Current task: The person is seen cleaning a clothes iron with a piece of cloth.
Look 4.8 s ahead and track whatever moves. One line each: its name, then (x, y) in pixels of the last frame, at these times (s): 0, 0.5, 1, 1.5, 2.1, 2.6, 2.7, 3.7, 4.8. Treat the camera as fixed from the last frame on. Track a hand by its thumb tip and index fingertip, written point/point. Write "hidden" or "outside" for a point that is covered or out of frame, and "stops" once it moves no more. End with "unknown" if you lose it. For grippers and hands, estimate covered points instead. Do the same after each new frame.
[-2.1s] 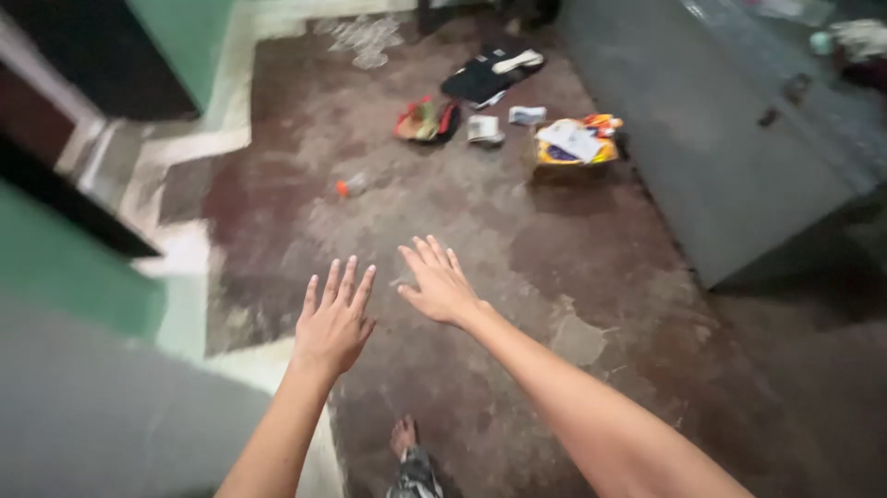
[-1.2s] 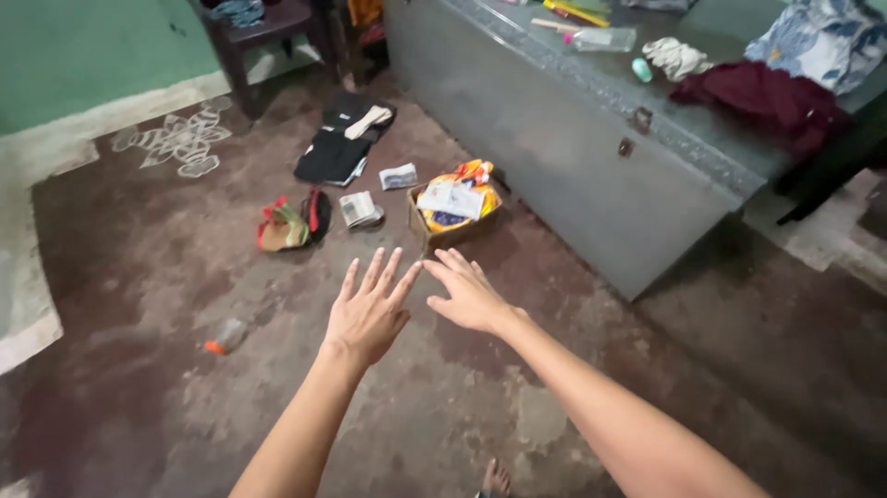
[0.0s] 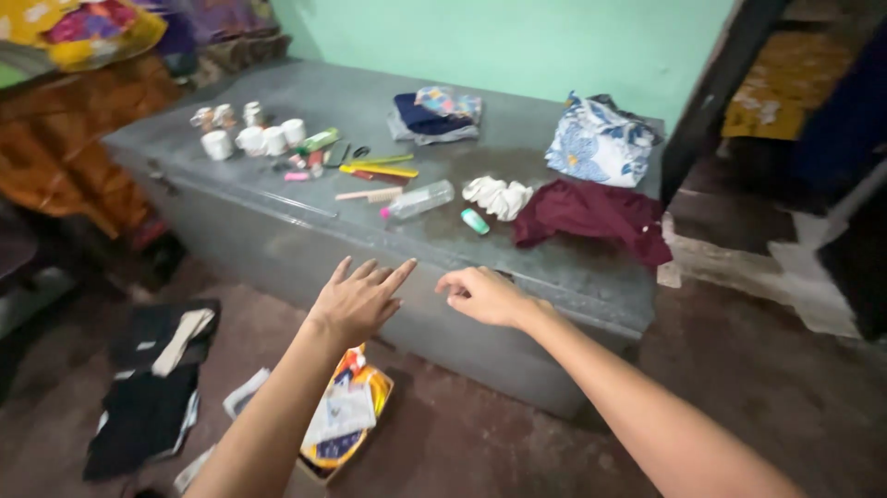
left hand: (399, 305)/(411, 259) (467, 198)/(474, 168) (486, 154)/(493, 131) (464, 99)/(472, 83) (448, 71)/(454, 57) (469, 86)/(474, 70) (478, 99)/(480, 84) (491, 207)/(488, 194) (493, 206)/(489, 194)
right hand: (451, 300)/(441, 288) (495, 190)/(487, 185) (507, 158)/(496, 152) (493, 97)/(486, 93) (468, 65)/(455, 51) (483, 68)/(477, 61) (488, 81)/(482, 74) (495, 211)/(491, 192) (495, 207)/(491, 187)

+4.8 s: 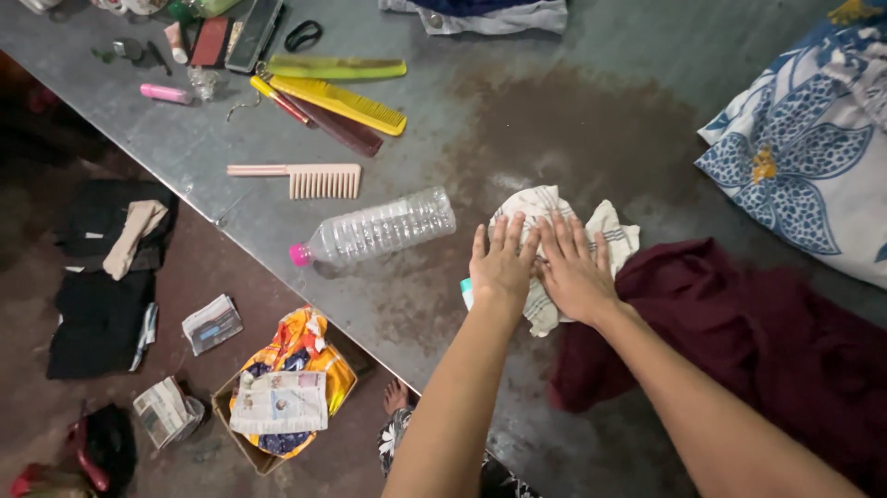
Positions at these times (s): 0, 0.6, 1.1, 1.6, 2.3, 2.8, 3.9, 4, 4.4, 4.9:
white striped cloth: (554, 249) (554, 249) (554, 249) (544, 225) (95, 398) outside outside outside outside outside
left hand: (536, 266)/(537, 227) (536, 268)/(538, 227) (533, 268)/(536, 227) (525, 225)/(535, 199) (68, 372)/(57, 370) outside outside outside outside outside
right hand: (540, 267)/(544, 219) (541, 269)/(545, 221) (538, 267)/(544, 220) (550, 218)/(544, 197) (88, 376)/(97, 347) outside outside outside outside outside

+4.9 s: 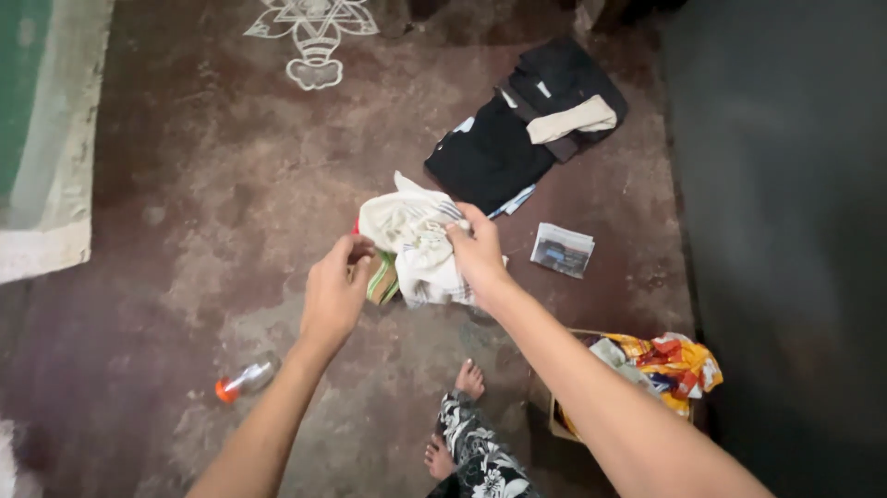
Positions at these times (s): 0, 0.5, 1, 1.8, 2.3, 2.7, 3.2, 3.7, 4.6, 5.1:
white striped cloth: (416, 242) (453, 194) (442, 190) (432, 232) (437, 237) (446, 226) (453, 223) (477, 220) (531, 94) (660, 51)
red and black clothes iron: (419, 262) (419, 262) (419, 262) (419, 262) (419, 262) (423, 249) (418, 259) (436, 242) (504, 72) outside
left hand: (366, 258)/(366, 243) (410, 180)/(410, 171) (399, 171)/(403, 164) (412, 217)/(418, 207) (422, 231)/(422, 222) (425, 252)/(421, 235) (431, 256)/(426, 249) (442, 242)/(440, 231) (506, 73)/(511, 38) outside
right hand: (446, 225)/(443, 207) (469, 156)/(460, 161) (455, 177)/(458, 164) (444, 224)/(438, 211) (441, 236)/(446, 223) (441, 249)/(429, 225) (428, 232)/(427, 230) (450, 225)/(451, 225) (521, 90)/(536, 100) (639, 4)/(657, 22)

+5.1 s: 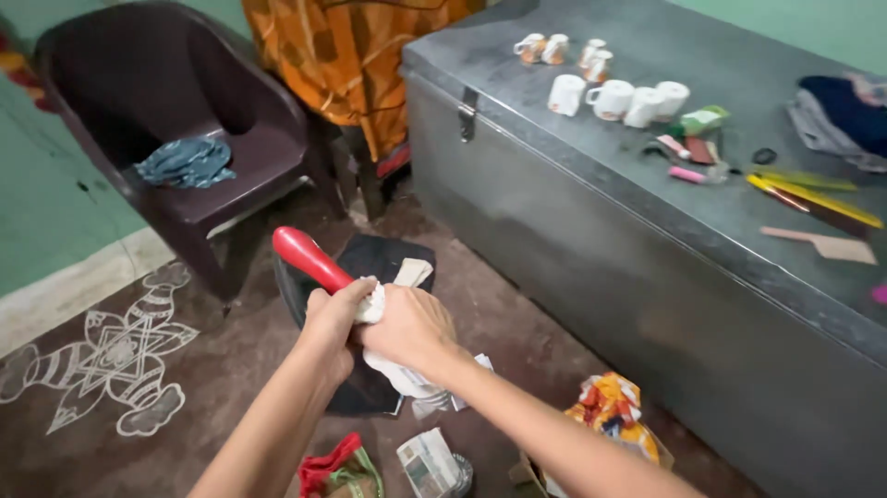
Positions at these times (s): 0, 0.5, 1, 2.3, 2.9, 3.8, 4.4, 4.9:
white striped cloth: (392, 346) (510, 343) (752, 394) outside outside outside outside outside
red and black clothes iron: (322, 290) (410, 304) (469, 374) outside outside outside outside outside
left hand: (368, 277)/(355, 288) (451, 243)/(448, 257) (524, 304)/(508, 304) outside outside outside outside outside
right hand: (357, 329)/(379, 318) (514, 278)/(510, 245) outside/(864, 317) outside outside outside outside outside

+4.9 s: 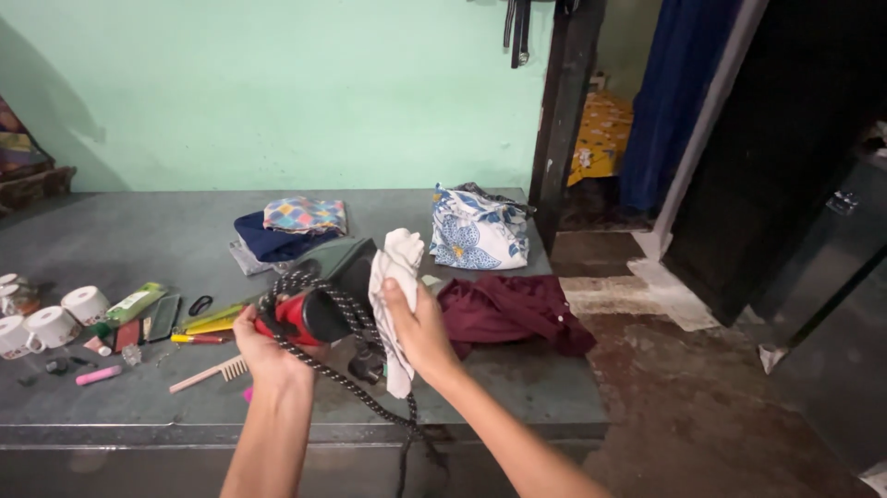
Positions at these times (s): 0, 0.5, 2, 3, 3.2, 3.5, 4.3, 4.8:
white striped cloth: (396, 297) (350, 246) (344, 264) (375, 332) (357, 310) (337, 347) (382, 314) (418, 300)
red and black clothes iron: (316, 302) (312, 317) (321, 319) (314, 354) (325, 374) (282, 364) (347, 337) (378, 340)
left hand: (251, 305)/(272, 299) (274, 304)/(302, 276) (321, 317)/(299, 306) (311, 369)/(305, 352) (331, 371)/(320, 352) (281, 374)/(284, 356) (341, 314)/(343, 317) (374, 321)/(370, 311)
right hand: (388, 284)/(381, 272) (338, 303)/(335, 257) (355, 286)/(327, 247) (371, 327)/(374, 301) (322, 318)/(317, 286) (335, 349)/(325, 321) (384, 312)/(396, 291) (426, 285)/(428, 273)

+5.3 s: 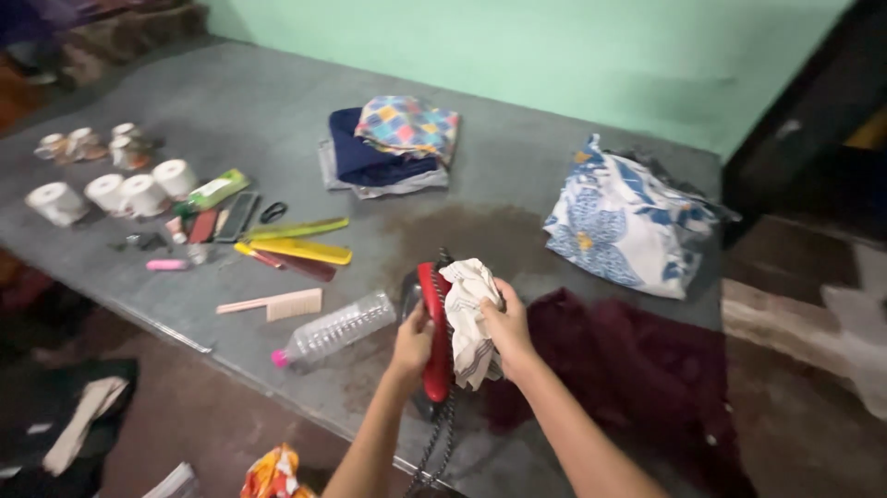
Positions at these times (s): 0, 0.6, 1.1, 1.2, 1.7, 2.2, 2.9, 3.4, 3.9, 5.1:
white striped cloth: (471, 318) (451, 308) (456, 298) (466, 305) (513, 304) (487, 295) (485, 291) (497, 330) (493, 291) (466, 334)
red and black clothes iron: (431, 329) (441, 339) (444, 334) (447, 323) (492, 322) (469, 314) (466, 315) (470, 303) (472, 312) (464, 292)
left hand: (432, 320)/(427, 297) (413, 303)/(445, 299) (412, 292)/(448, 288) (418, 289)/(456, 282) (478, 287)/(502, 291) (458, 294)/(462, 284) (458, 300)/(461, 300) (468, 301)/(459, 284) (462, 301)/(457, 306) (473, 284)/(469, 252)
right hand: (481, 300)/(485, 280) (440, 312)/(441, 275) (439, 304)/(449, 271) (451, 319)/(461, 286) (495, 314)/(510, 282) (464, 307)/(479, 270) (473, 290)/(475, 263) (488, 330)/(492, 308) (481, 306)/(488, 272) (456, 344)/(467, 314)

